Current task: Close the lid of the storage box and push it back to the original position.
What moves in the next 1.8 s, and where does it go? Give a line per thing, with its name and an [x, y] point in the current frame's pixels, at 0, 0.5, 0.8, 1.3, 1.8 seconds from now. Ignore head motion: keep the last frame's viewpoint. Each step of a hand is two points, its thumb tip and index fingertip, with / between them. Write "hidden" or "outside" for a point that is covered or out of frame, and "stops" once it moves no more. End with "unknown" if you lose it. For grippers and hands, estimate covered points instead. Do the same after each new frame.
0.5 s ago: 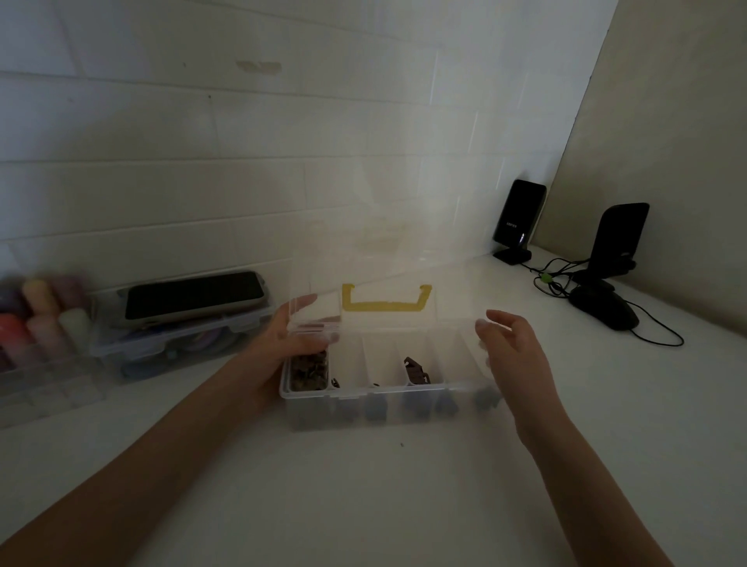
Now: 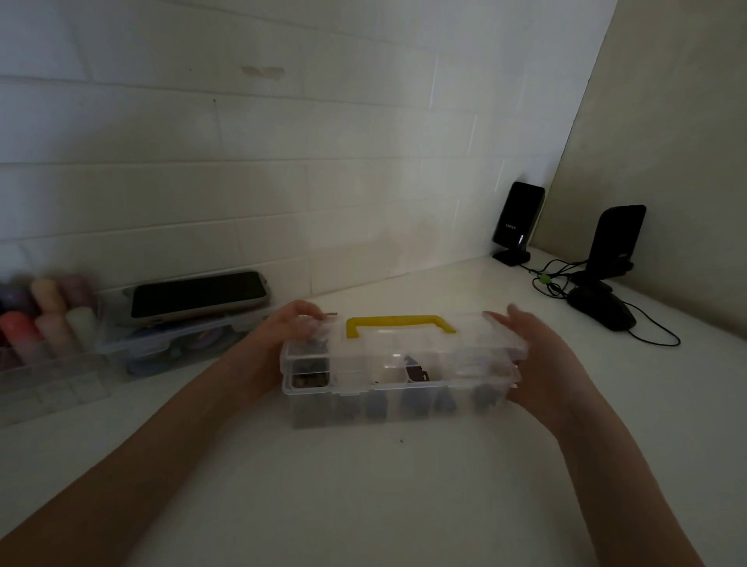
clear plastic storage box with yellow handle: [399, 372] [396, 361] [403, 360] [389, 340] [351, 292]
left hand: [325, 336]/[334, 321] [314, 317]/[339, 321] [357, 388]/[348, 316] [371, 358]/[360, 319] [361, 329]/[371, 279]
right hand: [501, 310]/[473, 317] [488, 321]/[480, 307] [454, 375]/[470, 314] [457, 341]/[452, 308] [390, 300]/[391, 270]

